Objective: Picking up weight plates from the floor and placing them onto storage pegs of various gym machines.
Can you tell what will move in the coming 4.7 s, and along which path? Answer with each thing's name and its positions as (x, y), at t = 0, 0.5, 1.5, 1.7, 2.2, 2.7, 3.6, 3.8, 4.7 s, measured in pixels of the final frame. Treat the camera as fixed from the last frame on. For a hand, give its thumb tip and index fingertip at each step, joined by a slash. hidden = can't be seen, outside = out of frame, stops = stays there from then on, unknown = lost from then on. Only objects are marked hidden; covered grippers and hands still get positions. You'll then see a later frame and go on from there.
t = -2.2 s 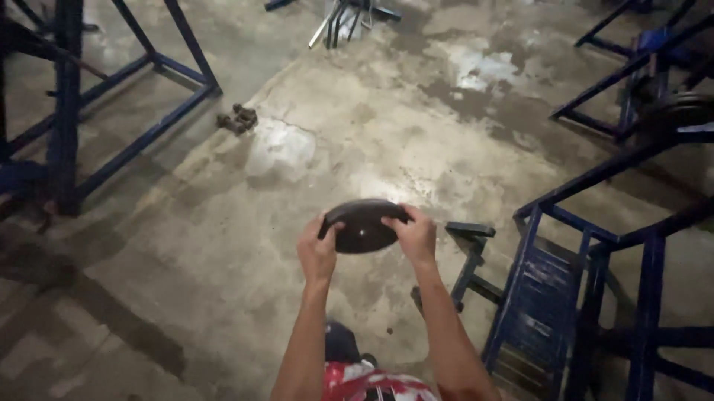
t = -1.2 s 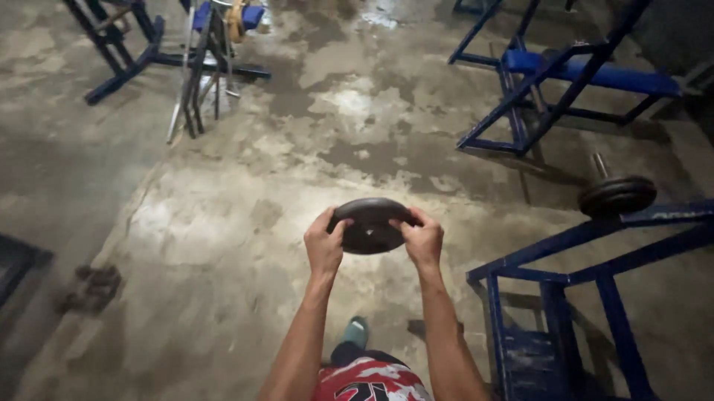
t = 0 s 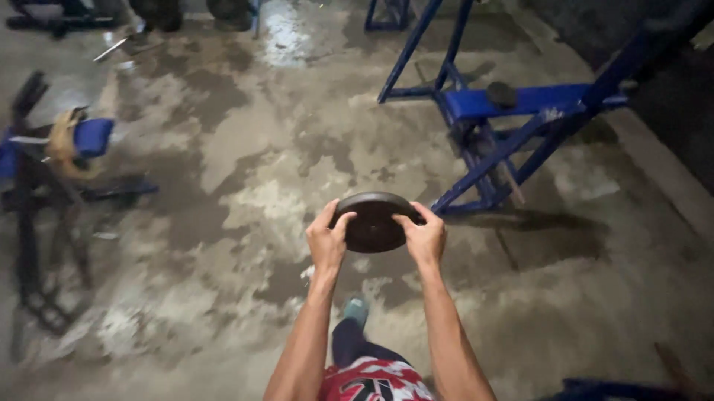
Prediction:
black round weight plate: (374, 223) (377, 111) (434, 31) (446, 29) (473, 39) (471, 57) (467, 80) (468, 81) (481, 55)
left hand: (350, 213)/(335, 199) (358, 99)/(347, 91) (426, 21)/(421, 17) (441, 18)/(436, 14) (473, 30)/(469, 30) (469, 54)/(466, 55) (461, 82)/(463, 80) (461, 80)/(464, 78) (491, 61)/(496, 62)
right hand: (397, 215)/(406, 205) (394, 105)/(410, 98) (445, 47)/(457, 51) (457, 46)/(470, 51) (481, 59)/(486, 69) (477, 68)/(483, 80) (477, 88)/(477, 95) (474, 94)/(476, 100) (490, 70)/(497, 82)

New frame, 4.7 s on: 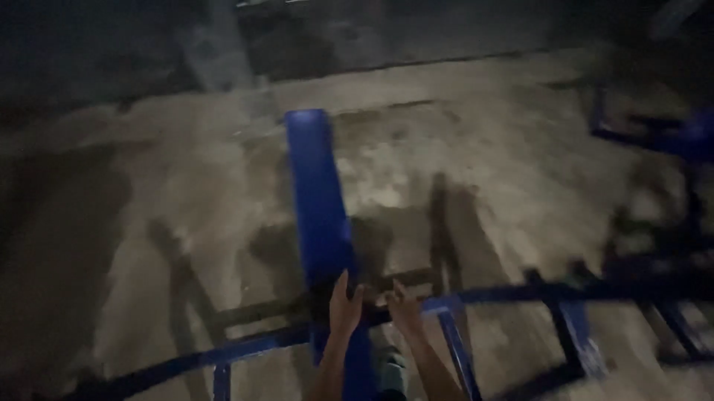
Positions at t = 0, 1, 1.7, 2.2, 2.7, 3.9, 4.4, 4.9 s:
left hand: (361, 285)/(346, 268) outside outside outside outside outside outside outside
right hand: (384, 293)/(394, 280) outside outside outside outside outside outside outside

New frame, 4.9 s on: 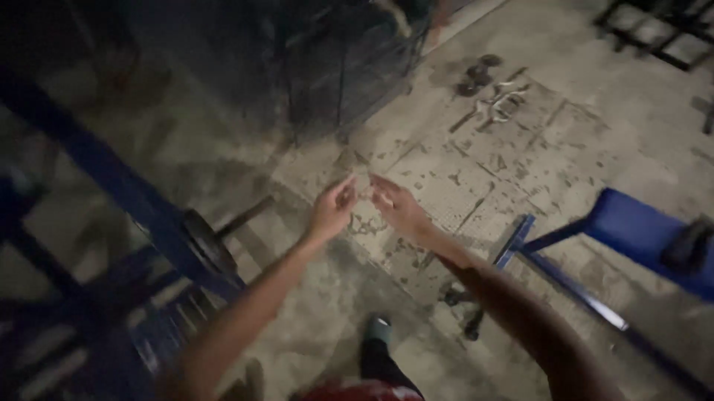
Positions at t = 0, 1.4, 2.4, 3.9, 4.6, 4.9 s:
black round weight plate: (212, 243) (234, 132) (196, 159) (238, 149) (162, 177) (140, 241)
left hand: (353, 193)/(352, 174) (245, 79)/(220, 65) (222, 102)/(215, 110) (257, 87)/(250, 95) (205, 60)/(194, 69) (181, 100)/(176, 114)
right hand: (372, 199)/(374, 179) (228, 67)/(208, 74) (203, 90)/(188, 90) (238, 85)/(223, 87) (179, 65)/(157, 62) (148, 100)/(113, 97)

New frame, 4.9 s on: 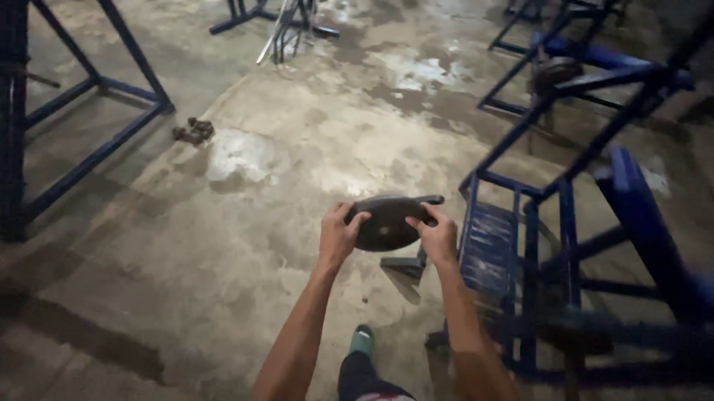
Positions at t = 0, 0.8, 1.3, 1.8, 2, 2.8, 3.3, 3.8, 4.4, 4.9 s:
black round weight plate: (386, 224) (311, 136) (310, 88) (325, 45) (333, 35) outside outside outside outside (477, 4)
left hand: (367, 215)/(358, 206) (293, 127)/(286, 125) (296, 75)/(292, 71) (313, 35)/(309, 33) (320, 21)/(318, 19) outside outside outside outside outside
right hand: (409, 221)/(424, 207) (328, 131)/(332, 122) (326, 89)/(331, 82) (338, 43)/(345, 37) (347, 37)/(352, 32) outside outside outside outside (484, 4)/(490, 9)

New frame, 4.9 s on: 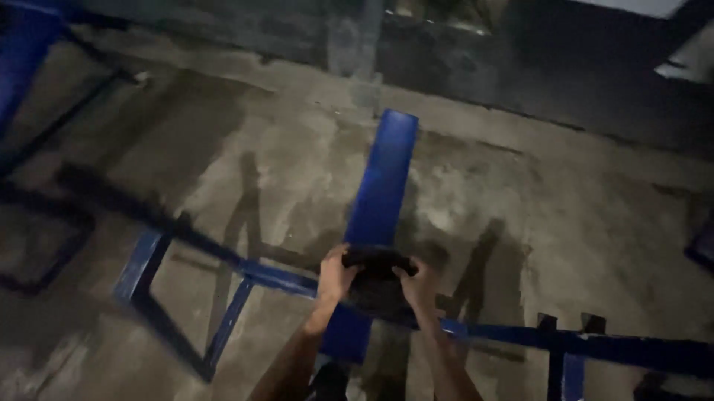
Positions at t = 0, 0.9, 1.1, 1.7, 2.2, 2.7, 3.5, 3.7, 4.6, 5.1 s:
black round weight plate: (377, 278) (361, 238) (361, 242) (362, 248) (362, 257) (370, 257) hidden hidden hidden hidden
left hand: (358, 267)/(350, 252) (352, 225)/(341, 219) (351, 229)/(342, 224) (352, 234)/(342, 227) (343, 240)/(345, 246) (357, 242)/(352, 233) (463, 340)/(475, 333) outside outside outside
right hand: (396, 269)/(411, 258) (375, 224)/(387, 222) (375, 232)/(387, 228) (380, 235)/(388, 227) (382, 248)/(386, 247) (393, 252)/(400, 245) outside outside outside outside

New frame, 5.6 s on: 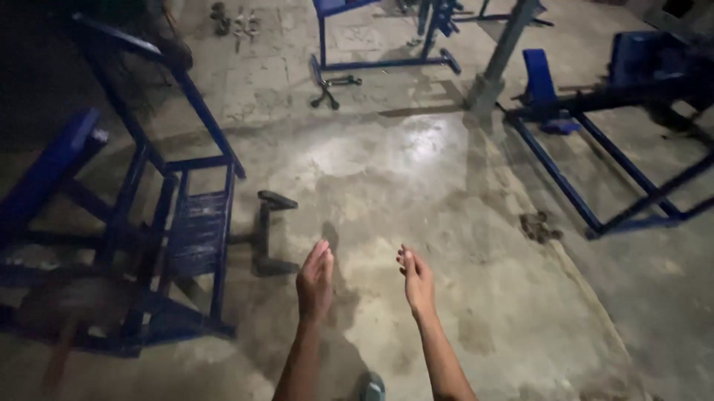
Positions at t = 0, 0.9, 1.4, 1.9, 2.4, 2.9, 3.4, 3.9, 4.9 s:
black round weight plate: (174, 53) (174, 53) (174, 53) (174, 53) (174, 53) (174, 53) (141, 75) (109, 102) (120, 83)
left hand: (326, 254)/(320, 240) (302, 98)/(297, 96) (291, 56)/(281, 54) (252, 30)/(242, 34) (206, 14)/(199, 20) (172, 25)/(163, 31) (146, 51)/(143, 62) (116, 72)/(117, 80) (132, 58)/(131, 64)
right hand: (407, 251)/(401, 245) (358, 95)/(354, 98) (322, 41)/(316, 48) (273, 27)/(269, 37) (218, 4)/(213, 16) (166, 21)/(167, 33) (122, 46)/(116, 57) (93, 81)/(85, 90) (106, 62)/(102, 65)

